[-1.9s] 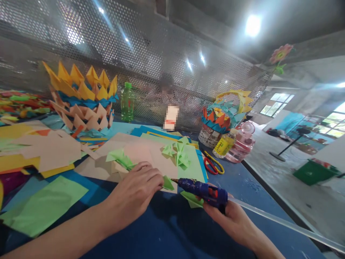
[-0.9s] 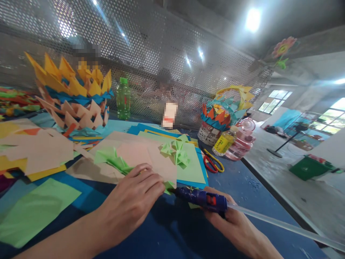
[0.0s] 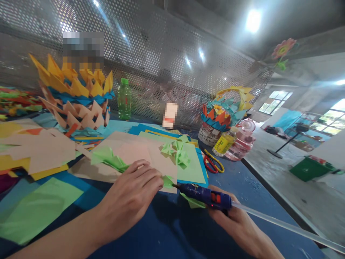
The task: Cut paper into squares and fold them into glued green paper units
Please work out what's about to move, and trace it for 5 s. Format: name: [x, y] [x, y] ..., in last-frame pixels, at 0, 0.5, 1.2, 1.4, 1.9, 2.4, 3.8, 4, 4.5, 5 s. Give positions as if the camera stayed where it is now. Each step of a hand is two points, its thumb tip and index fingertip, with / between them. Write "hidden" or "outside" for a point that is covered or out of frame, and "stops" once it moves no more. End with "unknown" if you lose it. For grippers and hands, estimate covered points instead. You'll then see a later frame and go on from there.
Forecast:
blue hot glue gun: [210, 194] [216, 190] [243, 190] [247, 191] [258, 200] [260, 204] [265, 211] stops
chain of green paper units: [120, 164] [116, 163] [118, 164] [118, 163] [118, 164] [119, 165] [126, 177] [128, 178] [126, 179] [126, 181]
folded green paper unit: [194, 202] [194, 202] [194, 202] [194, 202] [194, 202] [194, 202] [188, 208] [186, 208] [182, 211] [179, 214]
left hand: [157, 183]/[161, 189] [156, 178]/[160, 182] [159, 180]/[161, 183] [159, 180]/[161, 182] [159, 182]/[161, 182] [161, 183]/[161, 182] [165, 197]/[162, 204] [166, 201]/[161, 207] [169, 206]/[165, 210] [168, 206]/[164, 212]

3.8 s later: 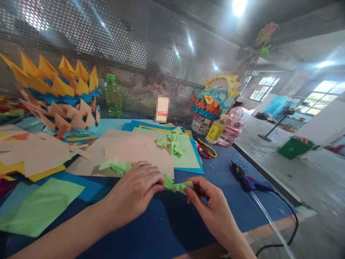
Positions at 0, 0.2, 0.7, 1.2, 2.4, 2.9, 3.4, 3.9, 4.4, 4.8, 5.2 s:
chain of green paper units: [124, 169] [125, 170] [124, 171] [124, 172] [126, 172] [123, 180] [124, 180] [123, 182] [127, 178] [133, 173] [104, 150]
folded green paper unit: [182, 187] [181, 187] [177, 191] [175, 193] [177, 193] [172, 197] [173, 199] [173, 200] [174, 202] [172, 204] [155, 160]
left hand: [162, 183]/[161, 189] [164, 186]/[160, 191] [167, 189]/[163, 193] [165, 189]/[162, 195] [166, 190]/[164, 198] [168, 195]/[174, 193] [167, 192]/[167, 201] [170, 197]/[171, 200] [165, 196]/[165, 205] [163, 198]/[165, 205] [146, 158]/[147, 163]
right hand: [186, 188]/[185, 190] [185, 189]/[184, 191] [183, 193]/[181, 195] [182, 195]/[179, 198] [179, 199]/[173, 198] [178, 199]/[171, 203] [175, 202]/[170, 202] [179, 199]/[175, 208] [176, 203]/[172, 208] [174, 206]/[169, 202] [180, 200]/[176, 180]

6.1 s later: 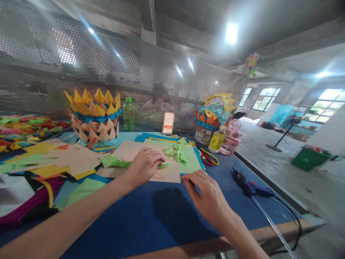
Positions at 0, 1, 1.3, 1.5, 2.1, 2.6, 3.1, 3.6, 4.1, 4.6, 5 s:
folded green paper unit: hidden [167, 154] [167, 158] [167, 157] [170, 161] [173, 149] [171, 152] [170, 158] [169, 160] [183, 168] [181, 171]
left hand: [161, 159]/[163, 163] [164, 153]/[164, 148] [166, 156]/[165, 155] [166, 154]/[163, 153] [169, 158]/[165, 161] [163, 151]/[163, 152] [168, 157]/[167, 150] [170, 160]/[168, 163] [168, 159]/[162, 166] [165, 167]/[165, 168] [162, 166]/[163, 165]
right hand: [186, 179]/[181, 180] [171, 157]/[169, 159] [174, 154]/[170, 158] [168, 159]/[168, 155] [173, 157]/[170, 160] [182, 145]/[176, 159] [173, 157]/[172, 159] [170, 158]/[169, 159] [172, 158]/[171, 159] [188, 166]/[181, 164] [185, 168]/[181, 164]

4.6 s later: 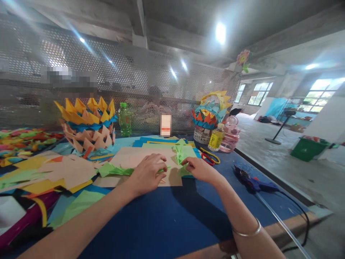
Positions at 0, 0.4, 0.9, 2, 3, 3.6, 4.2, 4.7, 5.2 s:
blue hot glue gun: [253, 183] [253, 183] [253, 182] [198, 177] [201, 184] [202, 183] [204, 185] [202, 179] [227, 173]
chain of green paper units: [128, 171] [129, 169] [131, 168] [131, 173] [134, 176] [133, 175] [132, 174] [128, 172] [126, 169]
left hand: [164, 172]/[165, 172] [161, 170]/[162, 169] [163, 167]/[166, 170] [163, 178]/[166, 182] [164, 184]/[174, 184] [163, 180]/[171, 181] [162, 179]/[170, 179] [160, 175]/[167, 176] [162, 170]/[165, 173]
right hand: [188, 168]/[181, 166] [185, 170]/[181, 166] [265, 183]/[252, 175] [198, 187]/[200, 187] [198, 195]/[199, 192] [198, 193]/[201, 192] [202, 196]/[198, 185] [200, 189]/[196, 184] [223, 181]/[225, 174]

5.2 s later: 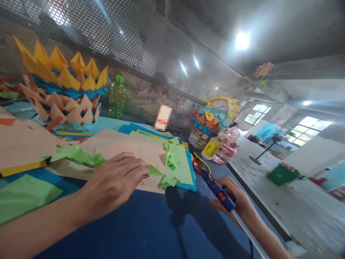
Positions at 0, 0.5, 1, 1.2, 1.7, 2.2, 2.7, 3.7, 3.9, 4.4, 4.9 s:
blue hot glue gun: [220, 193] [248, 202] [247, 207] stops
chain of green paper units: [97, 160] [95, 161] [94, 162] [95, 164] [96, 167] [99, 169] [100, 170] [99, 169] [101, 169] [105, 164] [110, 163]
folded green paper unit: [168, 181] [168, 181] [168, 181] [168, 181] [167, 186] [160, 186] [158, 189] [156, 189] [156, 190] [156, 190] [159, 189]
left hand: [144, 173]/[148, 176] [143, 171]/[144, 174] [144, 170]/[143, 175] [145, 172]/[143, 179] [144, 177]/[143, 185] [148, 185]/[143, 190] [150, 186]/[145, 190] [149, 185]/[145, 190] [150, 187]/[146, 192] [150, 185]/[154, 186] [152, 186]/[161, 179]
right hand: [213, 199]/[216, 191] [249, 211]/[248, 201] [240, 210]/[233, 197] [188, 186]/[181, 178] [175, 188]/[169, 184] [165, 186]/[166, 185] [165, 187]/[162, 189] [169, 193]/[158, 193] [166, 192]/[158, 194] [158, 195]/[158, 195] [161, 194]/[156, 195]

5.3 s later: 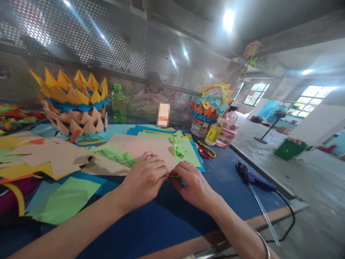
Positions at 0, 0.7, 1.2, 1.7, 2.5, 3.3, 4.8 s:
chain of green paper units: [129, 160] [136, 159] [130, 159] [128, 159] [115, 161] [110, 167] [132, 179]
folded green paper unit: [173, 176] [172, 181] [172, 176] [171, 171] [167, 168] [162, 170] [163, 177]
folded green paper unit: hidden hidden hidden hidden hidden [183, 148] [167, 151]
left hand: [167, 173]/[166, 178] [166, 177]/[167, 185] [167, 173]/[164, 177] [166, 169]/[162, 172] [158, 163]/[157, 167] [154, 167]/[155, 167] [160, 156]/[159, 152]
right hand: [174, 176]/[170, 179] [176, 181]/[173, 187] [172, 179]/[169, 180] [173, 175]/[168, 175] [183, 160]/[178, 161] [189, 146]/[186, 145] [175, 153]/[172, 155]

